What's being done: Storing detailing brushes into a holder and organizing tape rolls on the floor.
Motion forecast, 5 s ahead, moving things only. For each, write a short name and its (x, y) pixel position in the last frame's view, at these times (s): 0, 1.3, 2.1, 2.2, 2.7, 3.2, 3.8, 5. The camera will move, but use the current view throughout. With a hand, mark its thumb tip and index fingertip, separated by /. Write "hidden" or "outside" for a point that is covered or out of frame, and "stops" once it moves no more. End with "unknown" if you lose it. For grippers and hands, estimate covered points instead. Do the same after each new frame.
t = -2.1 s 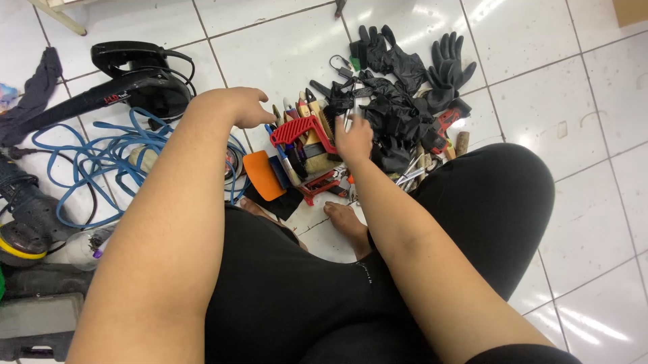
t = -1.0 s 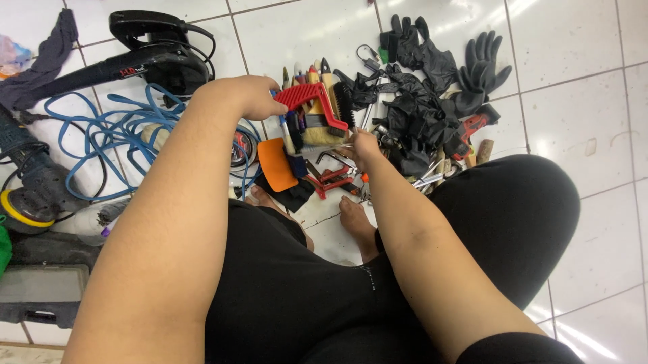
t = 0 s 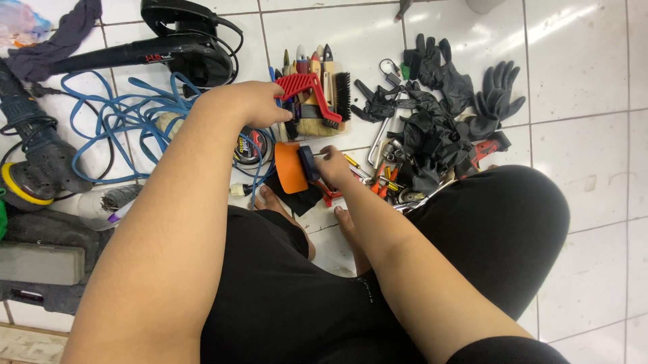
clear tray of detailing brushes: (312, 103) (323, 106) (324, 114) stops
red angled brush: (306, 83) (310, 88) (317, 92) stops
orange pad: (291, 168) (291, 168) (291, 168) (291, 168) (291, 168) (291, 168) (291, 168) (312, 171)
dark blue block brush: (309, 164) (338, 166) (346, 156) stops
black cloth: (301, 198) (301, 198) (301, 198) (301, 198) (301, 198) (301, 198) (315, 205) (316, 223)
red-handled pliers: (347, 187) (347, 187) (347, 187) (347, 187) (350, 188) (345, 195) hidden (364, 198)
left hand: (293, 115)/(281, 95) (347, 149)/(330, 121) (339, 219)/(329, 200) (344, 230)/(336, 210) (343, 225)/(341, 209) (328, 219)/(330, 196) (297, 207)/(297, 199) (301, 211)/(297, 208)
right hand: (315, 158)/(321, 153) (332, 170)/(337, 158) (359, 202)/(359, 193) (360, 204)/(362, 197) (360, 209)/(360, 197) (353, 213)/(352, 182) (343, 202)/(343, 198) (331, 192)/(326, 172)

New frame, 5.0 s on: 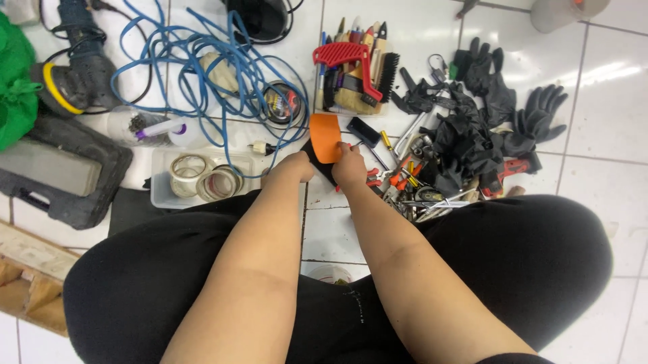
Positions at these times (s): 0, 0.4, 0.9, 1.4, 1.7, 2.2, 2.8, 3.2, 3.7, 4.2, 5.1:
orange pad: (326, 138) (325, 134) (324, 131) (324, 131) (324, 131) (324, 131) (324, 131) (324, 131) (320, 131) (327, 132) (344, 89)
black cloth: (321, 166) (352, 159) (352, 159) (352, 159) (352, 159) (352, 159) (351, 176) (347, 166) (339, 138) (330, 162) (330, 146)
red-handled pliers: (372, 178) (364, 177) (353, 176) (359, 175) (362, 175) (363, 172) (369, 170) stops
left hand: (306, 167)/(303, 167) (314, 161)/(312, 145) (342, 159)/(339, 147) (351, 167)/(354, 152) (353, 190)/(351, 171) (330, 203)/(326, 174) (331, 190)/(320, 159) (340, 182)/(334, 157) (332, 149)/(310, 142) (309, 141)/(309, 147) (323, 89)/(299, 87)
right hand: (339, 164)/(339, 144) (342, 160)/(345, 148) (358, 163)/(359, 154) (367, 171)/(369, 163) (367, 180)/(368, 164) (365, 192)/(370, 178) (365, 184)/(366, 175) (353, 172)/(352, 162) (326, 162)/(328, 152) (324, 144)/(332, 125) (349, 97)/(357, 95)

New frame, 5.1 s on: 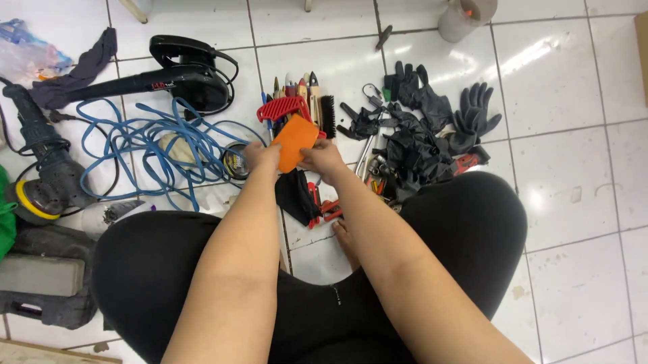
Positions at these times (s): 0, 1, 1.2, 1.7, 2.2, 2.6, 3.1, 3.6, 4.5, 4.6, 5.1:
clear tray of detailing brushes: (301, 114) (301, 114) (301, 114) (301, 114) (301, 114) (301, 114) (301, 123) (300, 125) (299, 124) (299, 126) (300, 136)
red angled brush: (291, 105) (292, 102) (293, 101) (294, 100) (292, 107) (293, 109) (296, 111) (297, 112) (292, 108) (293, 110) (295, 120)
orange pad: (295, 143) (285, 132) (286, 133) (285, 133) (296, 133) (297, 135) (300, 137) (300, 138) (297, 139) (298, 141) (299, 151)
left hand: (278, 145)/(258, 147) (274, 137)/(258, 135) (275, 137)/(260, 135) (273, 137)/(258, 136) (285, 132)/(268, 131) (269, 126)/(266, 134) (270, 138)/(272, 136) (283, 144)/(274, 140) (284, 144)/(272, 138) (284, 146)/(273, 139) (282, 161)/(273, 150)
right hand: (300, 149)/(308, 143) (312, 131)/(318, 122) (318, 136)/(324, 121) (320, 139)/(325, 125) (310, 149)/(321, 136) (337, 126)/(340, 126) (334, 138)/(336, 129) (327, 148)/(328, 132) (330, 147)/(330, 130) (328, 149)/(329, 132) (325, 155)/(335, 141)

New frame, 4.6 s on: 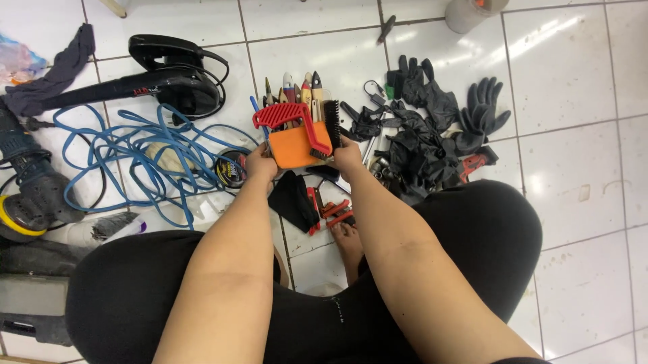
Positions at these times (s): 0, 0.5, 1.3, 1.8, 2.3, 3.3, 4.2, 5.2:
clear tray of detailing brushes: (298, 128) (300, 141) (292, 116) (297, 116) (297, 116) (297, 116) (294, 116) (297, 126)
orange pad: (298, 146) (299, 156) (291, 133) (297, 132) (297, 132) (297, 132) (293, 133) (297, 143)
dark blue block brush: (323, 172) (323, 172) (323, 172) (317, 165) (340, 158) (323, 113) (323, 114) (347, 101)
left hand: (283, 150)/(270, 141) (281, 166)/(271, 153) (275, 142)/(262, 135) (264, 139)/(265, 132) (279, 126)/(268, 134) (259, 138)/(266, 139) (279, 139)/(268, 132) (280, 146)/(270, 138)
right hand: (329, 151)/(330, 132) (327, 157)/(336, 142) (325, 138)/(330, 126) (331, 180)/(328, 162) (344, 176)/(348, 170) (345, 137)/(343, 126) (329, 142)/(330, 133) (335, 143)/(337, 132)

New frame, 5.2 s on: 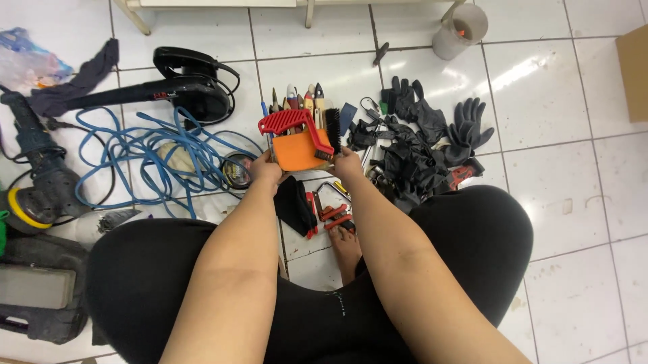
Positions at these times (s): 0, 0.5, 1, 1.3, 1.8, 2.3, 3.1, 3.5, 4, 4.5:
clear tray of detailing brushes: (301, 135) (294, 130) (298, 126) (298, 128) (293, 129) (292, 127) (296, 126) (298, 117) (296, 85) (293, 69)
red angled brush: (295, 118) (289, 116) (293, 116) (292, 117) (290, 116) (287, 115) (292, 114) (292, 102) (285, 58) (284, 40)
orange pad: (300, 151) (294, 143) (299, 141) (298, 142) (293, 144) (291, 142) (296, 142) (299, 136) (296, 105) (293, 93)
dark blue block brush: (346, 118) (346, 118) (349, 118) (344, 115) (314, 119) (313, 117) (317, 116) (319, 101) (321, 52) (324, 35)
left hand: (283, 155)/(274, 148) (277, 150)/(270, 146) (278, 153)/(273, 148) (278, 154)/(273, 149) (278, 151)/(272, 145) (265, 154)/(266, 148) (284, 147)/(276, 143) (282, 144)/(274, 138) (271, 139)/(255, 106) (269, 127)/(252, 93)
right hand: (334, 155)/(336, 146) (331, 158)/(330, 155) (339, 135)/(354, 138) (348, 129)/(354, 132) (320, 135)/(326, 133) (339, 140)/(339, 133) (331, 156)/(329, 147) (337, 140)/(334, 135) (340, 119)/(340, 102) (346, 110)/(347, 92)

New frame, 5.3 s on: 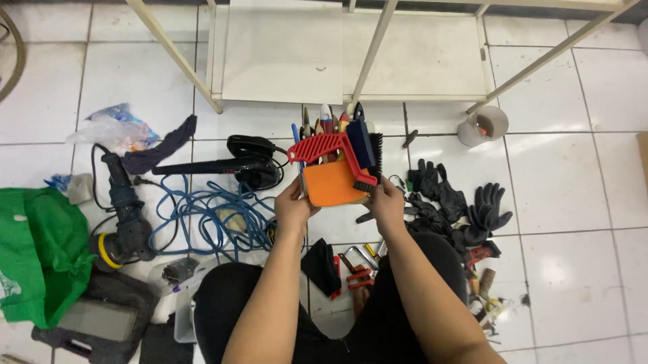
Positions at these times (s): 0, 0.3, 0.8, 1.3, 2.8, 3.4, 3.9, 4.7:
clear tray of detailing brushes: (333, 162) (335, 149) (374, 146) (369, 133) outside outside outside outside
red angled brush: (329, 144) (333, 129) (363, 112) (358, 77) outside outside outside outside
orange pad: (332, 183) (333, 172) (367, 190) (362, 205) (123, 14) outside outside outside
dark blue block brush: (360, 143) (366, 130) (427, 116) (465, 84) outside outside outside outside
left hand: (320, 187)/(303, 174) (316, 173)/(301, 158) (334, 190)/(310, 158) (312, 231)/(259, 157) outside outside outside outside
right hand: (372, 181)/(371, 173) (382, 173)/(380, 170) (447, 189)/(441, 178) (484, 220)/(471, 195) (351, 23)/(364, 3) (330, 22)/(338, 25) outside outside

